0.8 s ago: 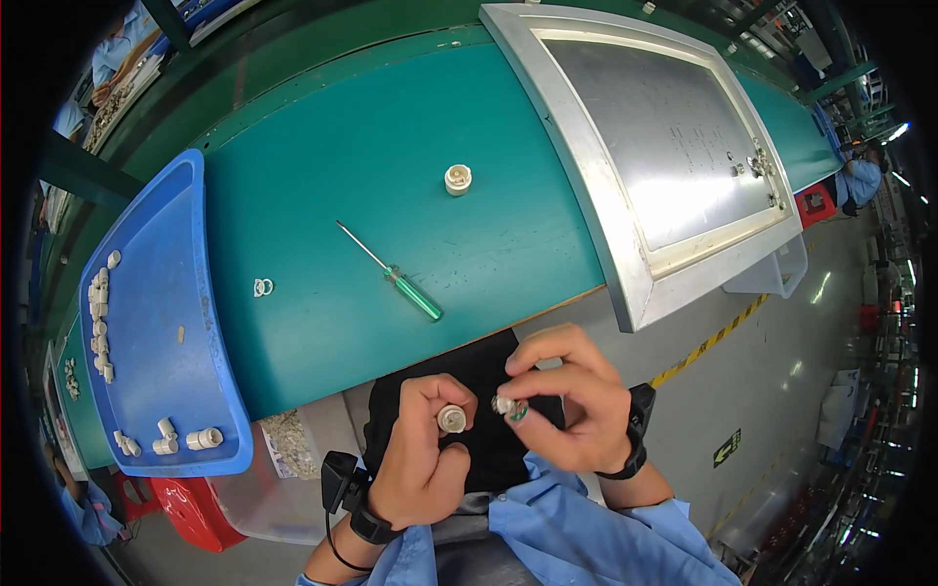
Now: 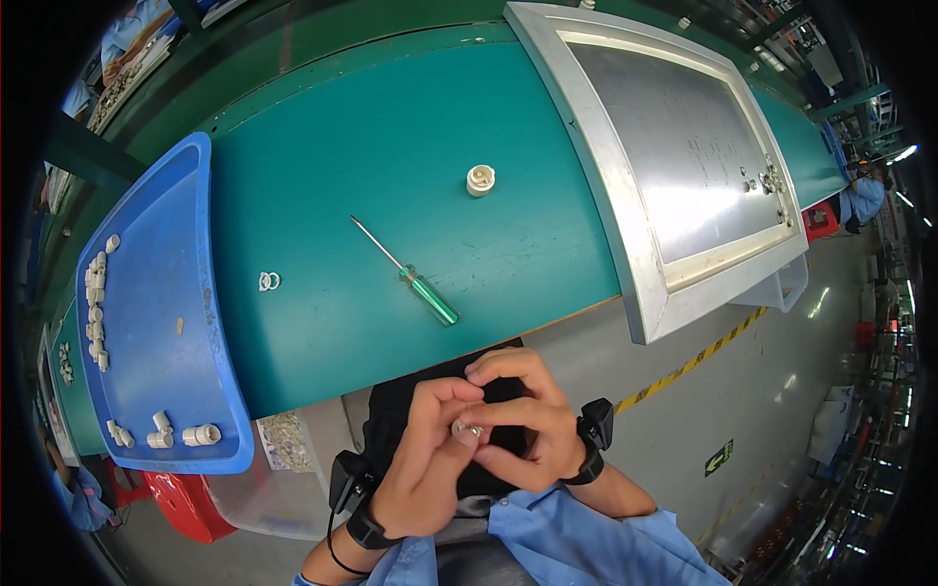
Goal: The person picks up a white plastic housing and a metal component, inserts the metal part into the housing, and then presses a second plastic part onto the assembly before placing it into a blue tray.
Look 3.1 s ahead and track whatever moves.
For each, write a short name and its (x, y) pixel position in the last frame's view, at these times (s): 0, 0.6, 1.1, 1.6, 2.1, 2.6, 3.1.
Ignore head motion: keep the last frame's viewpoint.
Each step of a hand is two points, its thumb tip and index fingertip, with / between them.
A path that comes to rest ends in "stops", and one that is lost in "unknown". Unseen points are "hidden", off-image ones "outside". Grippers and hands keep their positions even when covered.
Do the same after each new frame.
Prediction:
white cylindrical plastic housing: (463, 434) (440, 403) (434, 396) (436, 391) (436, 396) stops
small metal component: (473, 431) (441, 375) (432, 380) (432, 379) (432, 385) (430, 387) hidden
left hand: (472, 434)/(472, 390) (428, 397)/(461, 394) (430, 396)/(459, 393) (428, 387)/(458, 389) (431, 394)/(443, 396) (421, 397)/(439, 393) (422, 398)/(437, 390)
right hand: (476, 445)/(469, 420) (432, 419)/(446, 372) (434, 411)/(437, 371) (439, 402)/(439, 371) (438, 406)/(430, 382) (437, 410)/(430, 388) (435, 411)/(428, 378)

